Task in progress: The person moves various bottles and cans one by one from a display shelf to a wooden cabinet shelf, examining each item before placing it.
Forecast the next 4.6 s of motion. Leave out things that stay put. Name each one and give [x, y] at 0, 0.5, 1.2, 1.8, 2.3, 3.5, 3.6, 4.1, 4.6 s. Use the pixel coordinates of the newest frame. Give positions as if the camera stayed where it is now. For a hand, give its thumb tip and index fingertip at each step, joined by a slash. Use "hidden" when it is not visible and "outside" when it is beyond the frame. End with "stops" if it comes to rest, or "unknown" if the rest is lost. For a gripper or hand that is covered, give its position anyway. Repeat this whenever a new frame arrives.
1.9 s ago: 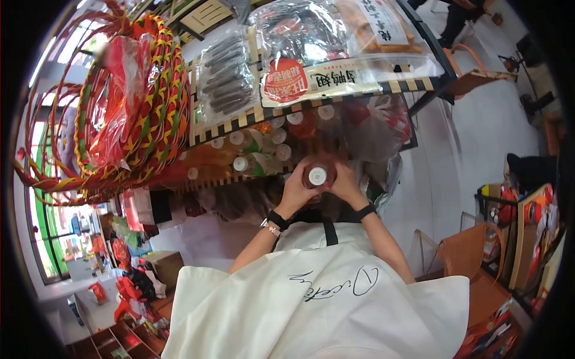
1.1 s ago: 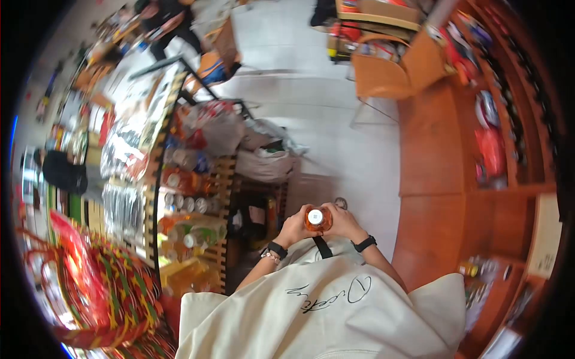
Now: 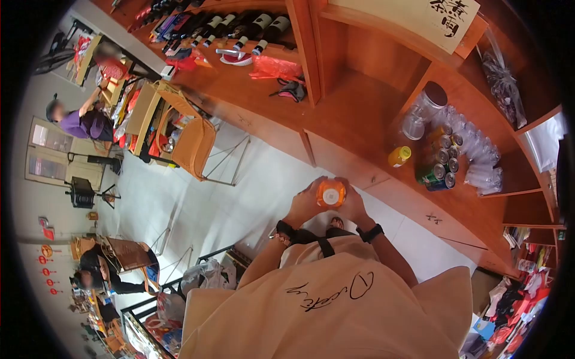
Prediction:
amber iced tea bottle with white cap: [331, 193] [338, 123] [352, 68] [353, 58] stops
left hand: [332, 207]/[323, 178] [333, 141]/[331, 123] [349, 72]/[344, 68] [350, 83]/[347, 82] [271, 239]/[271, 237] [268, 316]/[267, 314] [249, 324]/[248, 323] [186, 347]/[189, 354] [185, 345]/[189, 351]
right hand: [328, 205]/[336, 180] [329, 130]/[346, 115] [362, 86]/[364, 81] [349, 66]/[359, 62] [313, 133]/[319, 118] [239, 294]/[234, 287] [230, 301]/[226, 294] [195, 331]/[192, 328] [192, 337]/[182, 340]

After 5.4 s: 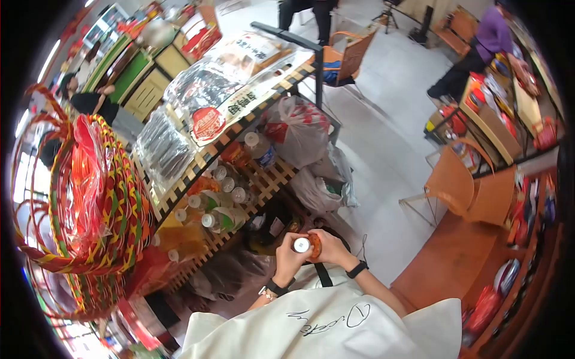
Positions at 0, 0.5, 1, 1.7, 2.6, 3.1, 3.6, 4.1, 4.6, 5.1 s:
amber iced tea bottle with white cap: [307, 246] [348, 294] [395, 341] outside outside [453, 356] stops
left hand: [311, 246]/[303, 237] [351, 302]/[354, 290] [398, 350]/[409, 340] outside/[422, 355] [447, 356]/[445, 357] [451, 355]/[451, 355] [433, 337]/[432, 337] [347, 300]/[345, 297] [344, 301]/[342, 297] [305, 289]/[304, 285]
right hand: [309, 258]/[312, 231] [337, 301]/[358, 286] [380, 338]/[396, 333] outside [444, 355]/outside [442, 352]/[445, 353] [435, 341]/[433, 348] [423, 330]/[430, 331] [394, 300]/[400, 293] outside

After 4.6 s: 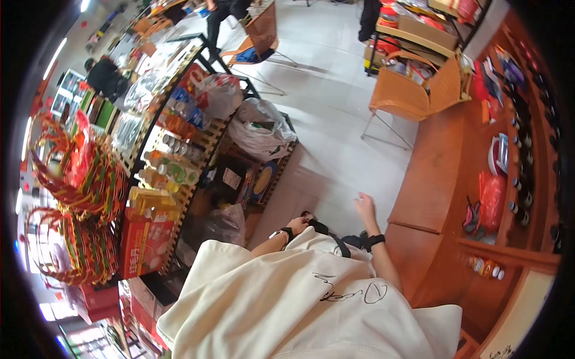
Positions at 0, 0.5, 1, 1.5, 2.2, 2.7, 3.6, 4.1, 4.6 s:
amber iced tea bottle with white cap: [177, 125] [177, 125] [177, 125] [177, 125] [181, 128] [179, 128] [216, 144] [258, 172] [347, 203]
left hand: [309, 225]/[308, 223] [267, 223]/[267, 221] [267, 227]/[271, 226] [199, 142]/[197, 141] [174, 117]/[168, 119] [182, 123]/[175, 127] [213, 140]/[206, 139] [254, 174]/[251, 159] [331, 207]/[338, 187]
right hand: [353, 201]/[358, 194] [149, 311]/[144, 291] [148, 306]/[159, 304] [244, 138]/[245, 137] [247, 140]/[249, 137] [214, 141]/[213, 140] [223, 152]/[216, 137] [260, 187]/[269, 163] [333, 206]/[361, 202]

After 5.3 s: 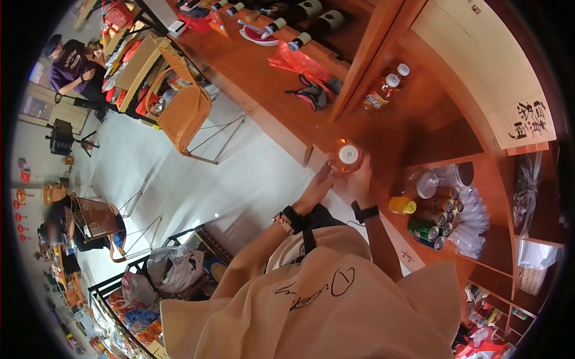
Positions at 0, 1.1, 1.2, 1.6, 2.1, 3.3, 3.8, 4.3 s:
amber iced tea bottle with white cap: [346, 158] [370, 108] stops
left hand: [335, 174]/[332, 161] [367, 124]/[365, 117] [363, 126]/[361, 119] [284, 177]/[288, 173] [252, 271]/[253, 269] [231, 315]/[231, 312] [185, 343]/[194, 352] [177, 344]/[188, 355]
right hand: [335, 166]/[353, 151] [365, 118]/[381, 111] [361, 119]/[379, 110] [357, 118]/[374, 112] [325, 155]/[341, 142] [198, 285]/[200, 275] [182, 312]/[181, 306] [179, 331]/[180, 329]

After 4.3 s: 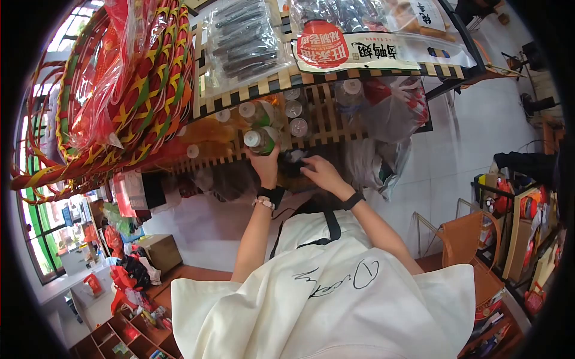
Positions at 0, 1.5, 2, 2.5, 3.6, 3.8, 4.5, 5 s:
green-label tea bottle with white cap: [261, 141] [327, 270] [336, 339] [321, 351] outside outside stops
left hand: [279, 142]/[249, 137] [321, 277]/[332, 256] [327, 338]/[344, 330] [319, 349]/[331, 348] outside outside outside [349, 298]/[349, 294]
right hand: [303, 170]/[304, 162] [313, 271]/[336, 269] [326, 330]/[337, 334] [319, 340]/[320, 346] outside outside outside [341, 343]/[340, 349]

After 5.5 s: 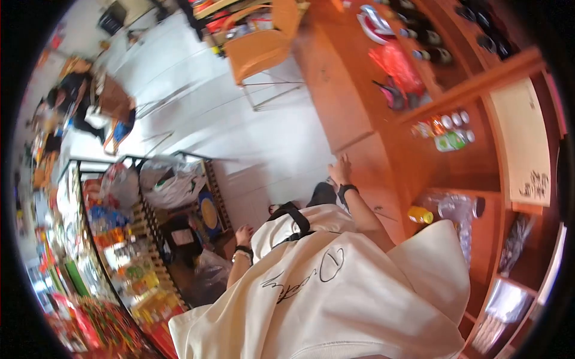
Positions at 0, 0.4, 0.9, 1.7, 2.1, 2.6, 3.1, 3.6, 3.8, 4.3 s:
green-label tea bottle with white cap: [134, 271] [134, 271] [134, 271] [134, 271] [131, 274] [141, 268] [182, 260] [258, 229] [297, 227] [355, 222]
left hand: [247, 225]/[249, 223] [237, 239]/[238, 236] [232, 249]/[235, 247] [161, 270]/[160, 268] [123, 275]/[122, 280] [136, 269]/[133, 275] [177, 269]/[169, 265] [252, 246]/[245, 230] [294, 243]/[294, 227] [350, 232]/[353, 216]
right hand: [330, 164]/[340, 154] [261, 184]/[257, 175] [237, 136]/[233, 130] [175, 207]/[170, 204] [143, 258]/[138, 257] [144, 267]/[133, 260] [186, 267]/[172, 256] [260, 241]/[257, 217] [296, 239]/[304, 214] [346, 230]/[367, 217]

